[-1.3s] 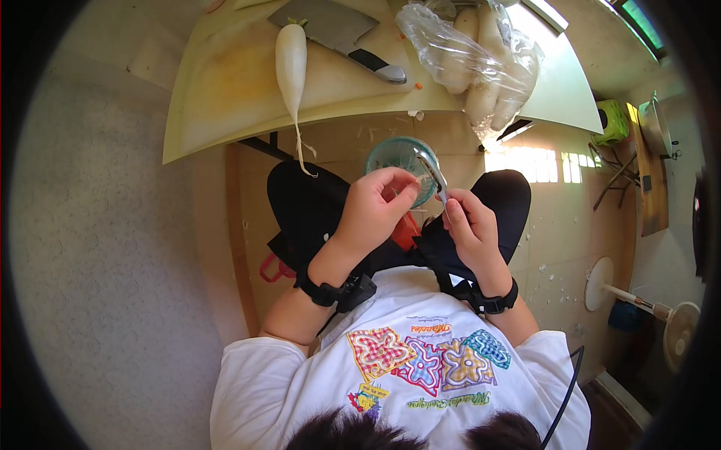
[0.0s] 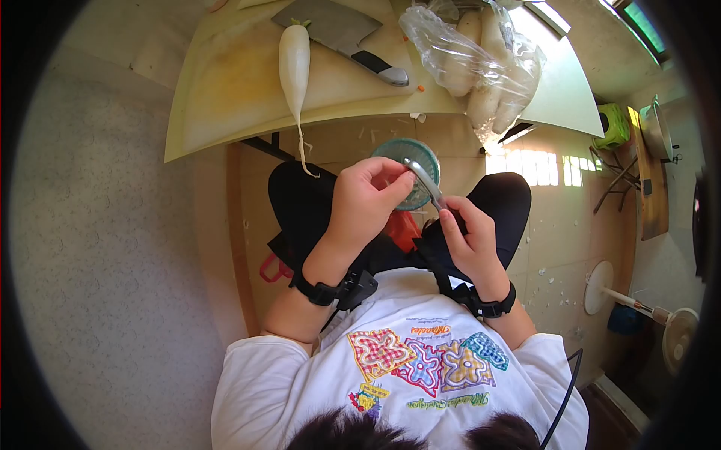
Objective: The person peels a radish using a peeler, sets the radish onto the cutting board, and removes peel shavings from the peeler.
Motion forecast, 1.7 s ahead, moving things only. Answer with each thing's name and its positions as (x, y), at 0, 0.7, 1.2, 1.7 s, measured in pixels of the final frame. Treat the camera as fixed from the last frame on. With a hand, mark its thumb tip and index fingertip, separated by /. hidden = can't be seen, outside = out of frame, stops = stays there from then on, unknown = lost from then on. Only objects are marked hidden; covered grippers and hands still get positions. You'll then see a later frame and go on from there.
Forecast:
metal vegetable peeler: (429, 186) (430, 187) (441, 177) (459, 177)
left hand: (409, 178)/(408, 173) (399, 171)/(403, 171) (402, 184)/(399, 173) (419, 125)/(415, 113)
right hand: (441, 213)/(440, 205) (440, 212)/(445, 201) (451, 203)/(454, 197) (469, 206)/(470, 201)

